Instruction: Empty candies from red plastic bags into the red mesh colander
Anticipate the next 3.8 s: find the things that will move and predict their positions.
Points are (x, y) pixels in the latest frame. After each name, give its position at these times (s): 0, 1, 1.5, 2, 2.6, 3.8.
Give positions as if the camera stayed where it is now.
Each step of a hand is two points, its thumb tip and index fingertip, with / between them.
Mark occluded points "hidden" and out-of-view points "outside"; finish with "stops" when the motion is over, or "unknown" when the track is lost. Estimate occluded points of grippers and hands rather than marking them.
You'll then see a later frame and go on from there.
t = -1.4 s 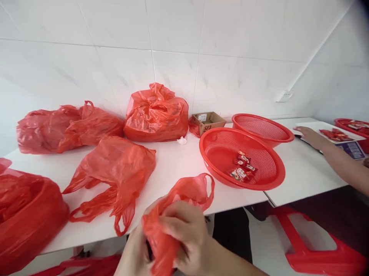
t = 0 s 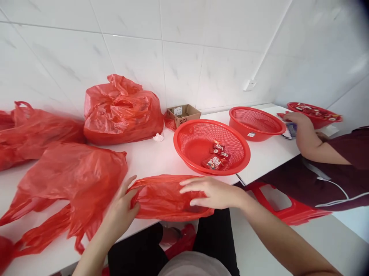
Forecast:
red plastic bag: (167, 197) (176, 202) (166, 199) (168, 196) (164, 202) (168, 195)
handful of red and white wrapped candies: (213, 163) (181, 178) (173, 188) stops
few red wrapped candies: (224, 157) (224, 157) (224, 157) (223, 157) (170, 186) (152, 198)
left hand: (135, 200)/(144, 188) (153, 191)/(149, 182) (147, 202)/(140, 185) (144, 203)/(142, 187) (147, 196)/(137, 180) (143, 199)/(133, 182)
right hand: (192, 203)/(180, 192) (180, 178)/(174, 169) (182, 201)/(171, 190) (221, 164)/(219, 159) (168, 195)/(160, 182) (213, 156)/(211, 151)

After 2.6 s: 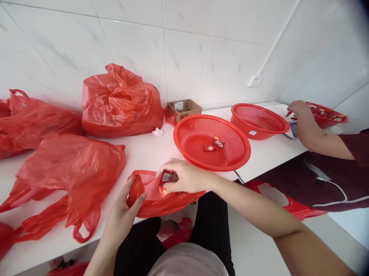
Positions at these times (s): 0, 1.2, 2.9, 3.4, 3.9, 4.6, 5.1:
red plastic bag: (161, 197) (165, 190) (161, 193) (155, 195) (148, 207) (152, 193) (146, 186)
handful of red and white wrapped candies: (171, 184) (171, 184) (171, 184) (170, 188) (167, 195) hidden hidden
few red wrapped candies: (167, 181) (147, 193) (147, 193) (135, 200) (131, 215) hidden hidden
small bunch of red wrapped candies: (217, 143) (211, 145) (158, 192) (156, 193) (153, 201) hidden hidden
left hand: (144, 190)/(135, 174) (140, 193)/(131, 176) (137, 197)/(124, 176) (117, 202)/(116, 198) unknown
right hand: (165, 190)/(158, 177) (213, 153)/(211, 148) (204, 152)/(204, 150) (185, 190)/(185, 187) (210, 181)/(207, 179) (149, 141)/(144, 139) (158, 140)/(151, 133)

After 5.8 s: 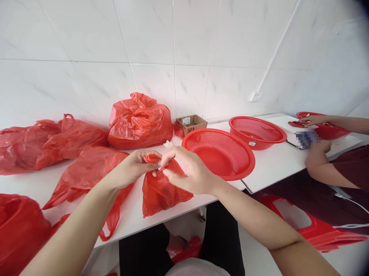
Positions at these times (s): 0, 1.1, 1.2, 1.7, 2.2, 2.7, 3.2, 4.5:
red plastic bag: (164, 189) (166, 184) (165, 187) (170, 191) (172, 198) stops
right hand: (167, 167)/(165, 164) (180, 148)/(181, 155) (172, 148)/(172, 155) (169, 187)/(179, 167) (186, 184)/(177, 181) (188, 185)/(179, 181) (184, 178)/(180, 181) (180, 182)/(177, 186)

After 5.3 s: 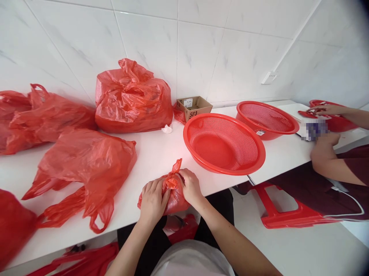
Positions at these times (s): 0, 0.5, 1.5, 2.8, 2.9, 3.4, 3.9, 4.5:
red plastic bag: (172, 193) (173, 194) (173, 194) (167, 204) (164, 201) (162, 179) (160, 185) (168, 191)
left hand: (169, 188)/(169, 179) (167, 188)/(168, 180) (165, 190)/(168, 177) (161, 169)/(158, 184) (156, 164)/(153, 185) (159, 178)/(159, 176) (149, 178)/(145, 178) (156, 176)/(149, 174)
right hand: (179, 175)/(175, 178) (178, 175)/(175, 177) (178, 174)/(176, 177) (138, 160)/(143, 163) (148, 158)/(149, 158) (172, 179)/(169, 171) (163, 187)/(153, 173) (168, 185)/(160, 178)

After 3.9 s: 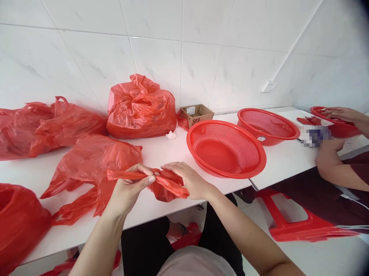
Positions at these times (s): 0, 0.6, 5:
red plastic bag: (166, 186) (173, 192) hidden
left hand: (157, 178)/(153, 179) (162, 177)/(156, 175) (193, 187)/(197, 178)
right hand: (168, 188)/(159, 175) (173, 186)/(166, 180) (239, 177)/(231, 174)

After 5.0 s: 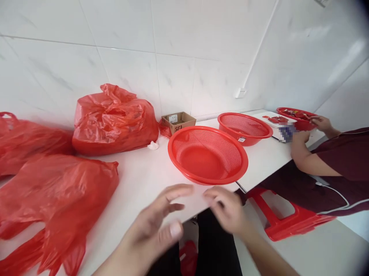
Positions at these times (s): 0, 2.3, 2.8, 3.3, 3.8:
red plastic bag: hidden (27, 227) (62, 225) (45, 245) (138, 215)
left hand: (169, 206)/(175, 193) outside (35, 265)/outside outside (117, 226)/(117, 245)
right hand: (223, 183)/(214, 182) (207, 184)/(207, 170) (100, 230)/(82, 206) (127, 186)/(113, 176) (152, 213)/(153, 204)

